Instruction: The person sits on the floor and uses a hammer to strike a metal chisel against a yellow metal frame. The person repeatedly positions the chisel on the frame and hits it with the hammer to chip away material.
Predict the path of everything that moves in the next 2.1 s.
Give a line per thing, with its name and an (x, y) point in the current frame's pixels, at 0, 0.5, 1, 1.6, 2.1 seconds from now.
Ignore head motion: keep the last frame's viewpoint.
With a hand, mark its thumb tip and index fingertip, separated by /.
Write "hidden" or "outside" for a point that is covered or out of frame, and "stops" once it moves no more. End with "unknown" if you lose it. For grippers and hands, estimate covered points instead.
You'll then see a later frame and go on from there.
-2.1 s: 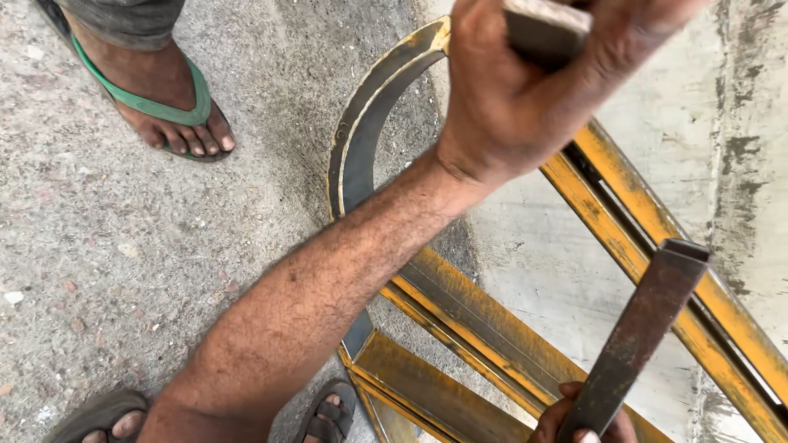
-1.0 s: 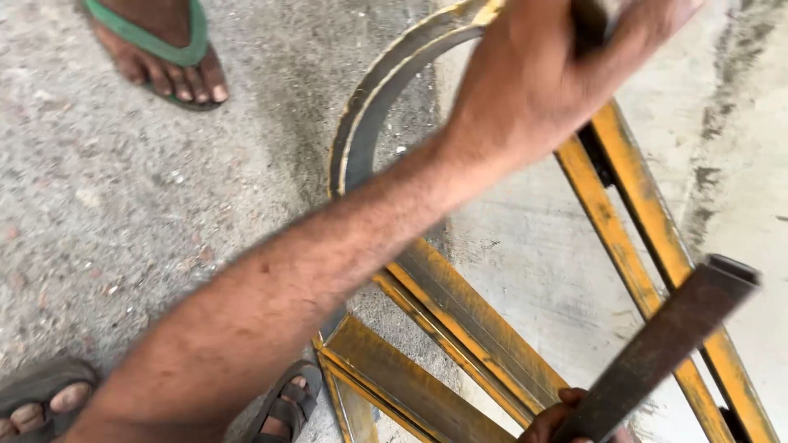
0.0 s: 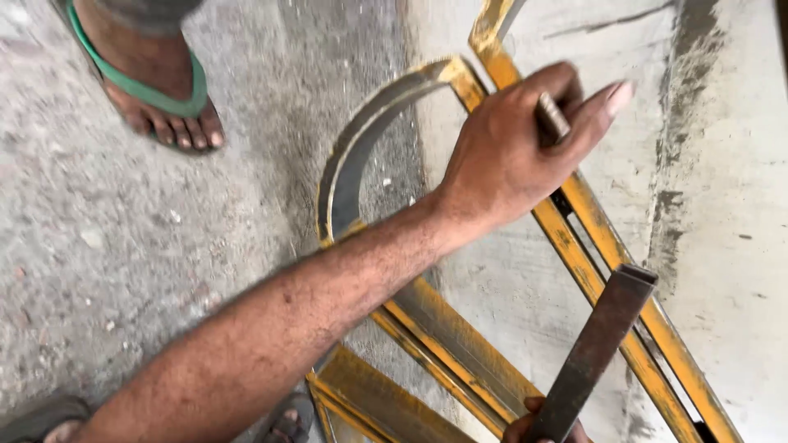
small flat steel chisel: (552, 119) (536, 136) (551, 123) (535, 160) hidden
rusty rectangular steel tube used as a hammer: hidden hidden (677, 181) (651, 176) (598, 203)
left hand: (613, 112)/(568, 124) (602, 126)/(545, 141) (613, 120)/(578, 120) (579, 155)/(540, 164) (575, 134)/(539, 151)

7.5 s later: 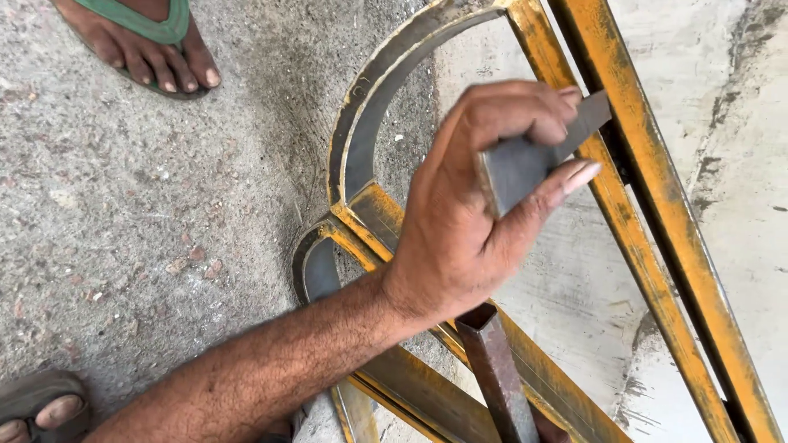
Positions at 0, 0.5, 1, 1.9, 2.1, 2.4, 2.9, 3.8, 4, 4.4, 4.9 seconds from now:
small flat steel chisel: (542, 154) (561, 159) (570, 193) hidden hidden hidden hidden (565, 123) (576, 133) hidden hidden
rusty rectangular steel tube used as a hammer: hidden hidden (562, 419) (561, 246) (574, 257) (564, 255) (576, 249) (572, 342) (571, 355) (553, 216) (545, 208)
left hand: (578, 169)/(546, 147) (598, 178)/(573, 150) (608, 204)/(601, 173) (585, 186)/(597, 155) (576, 184)/(594, 157) (582, 184)/(602, 153) (578, 176)/(594, 145) (585, 156)/(592, 113) (594, 169)/(598, 122) (589, 153)/(605, 106) (561, 129)/(572, 91)

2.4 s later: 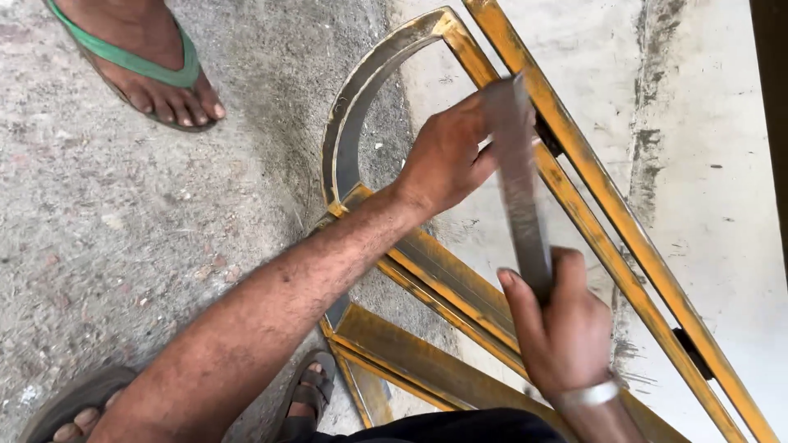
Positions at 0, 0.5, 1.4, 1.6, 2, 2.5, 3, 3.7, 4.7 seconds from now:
small flat steel chisel: hidden hidden (498, 102) (507, 108) hidden hidden hidden (511, 111) (495, 93)
rusty rectangular steel tube used as a hammer: (522, 203) (527, 196) (551, 283) (555, 296) (506, 173) (499, 168) (509, 178) (538, 186) (554, 288)
left hand: (529, 148)/(538, 122) (526, 143)/(534, 118) (516, 123)/(513, 92) (525, 132)/(519, 98) (523, 122)/(526, 86) (502, 108)/(504, 79) (508, 119)/(510, 82) (515, 122)/(514, 92) (510, 112)/(498, 78)

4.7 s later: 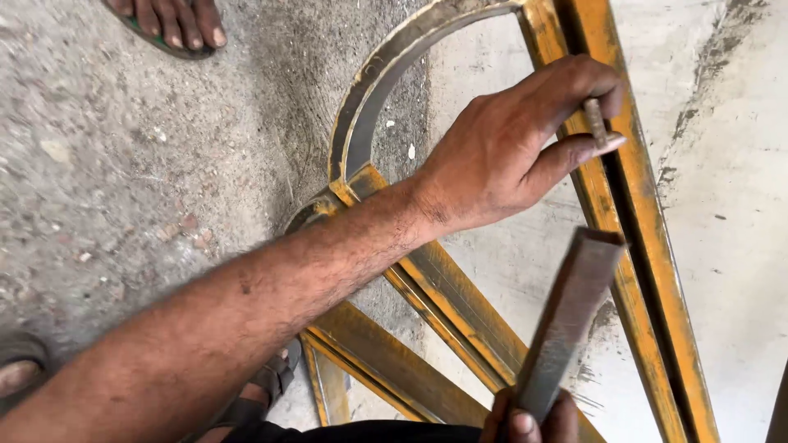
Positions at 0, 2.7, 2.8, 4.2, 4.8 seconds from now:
small flat steel chisel: (596, 124) (605, 142) (588, 147) hidden outside
rusty rectangular steel tube used as a hammer: (564, 335) hidden hidden hidden outside
left hand: (606, 152)/(611, 108) (626, 161)/(612, 138) (589, 183)/(579, 159) (238, 341)/(236, 306) outside

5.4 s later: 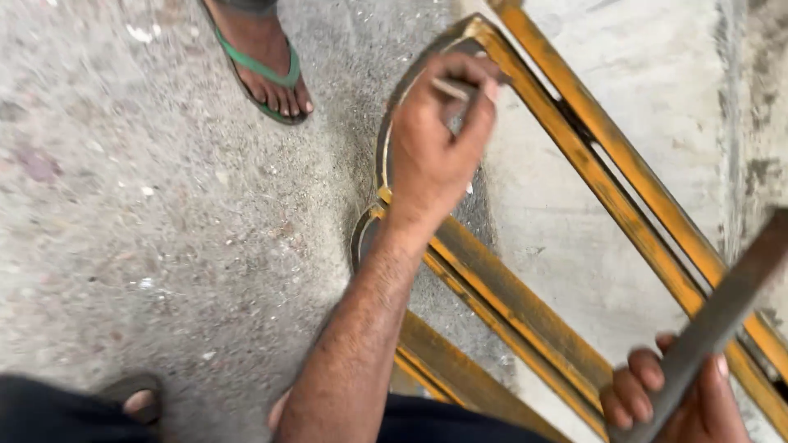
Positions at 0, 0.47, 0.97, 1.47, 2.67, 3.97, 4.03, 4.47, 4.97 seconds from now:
small flat steel chisel: (453, 96) (468, 105) (484, 68) hidden hidden hidden (438, 49) (451, 59) (447, 58)
rusty rectangular steel tube used as a hammer: (712, 330) (709, 341) (588, 213) (479, 125) (503, 219) (438, 132) (447, 128) (422, 128) (417, 128)
left hand: (491, 86)/(489, 77) (490, 103)/(480, 77) (501, 75)/(492, 45) (508, 85)/(497, 50) unknown
right hand: (721, 359)/(667, 345) (703, 347)/(665, 326) (544, 305)/(565, 288) (479, 209)/(504, 197) (467, 315)/(476, 298) (425, 210)/(449, 193) (432, 208)/(454, 194) (425, 215)/(449, 198) (413, 215)/(441, 192)

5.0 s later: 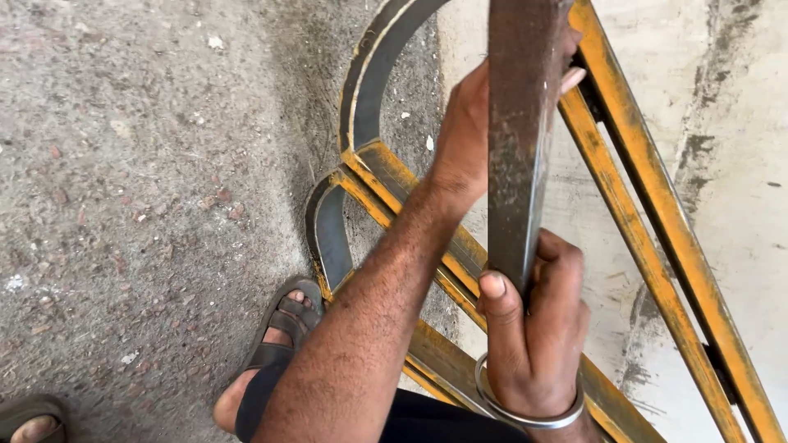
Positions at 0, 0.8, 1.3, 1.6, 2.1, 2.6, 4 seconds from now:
small flat steel chisel: (551, 66) (539, 59) (535, 46) (535, 58) (538, 50) (551, 59) hidden
rusty rectangular steel tube used as a hammer: (520, 154) (564, 138) (552, 134) (580, 149) (580, 270) (560, 316) (581, 303)
left hand: (560, 94)/(564, 57) (548, 79)/(549, 43) (549, 76)/(549, 33) (549, 75)/(548, 36) (557, 70)/(552, 44) (561, 74)/(558, 47) (559, 34)/(554, 8)
right hand: (496, 265)/(523, 236) (517, 237)/(545, 218) (518, 236)/(541, 224) (532, 229)/(543, 230) (521, 358)/(515, 343) (538, 363)/(517, 348) (555, 360)/(529, 348)

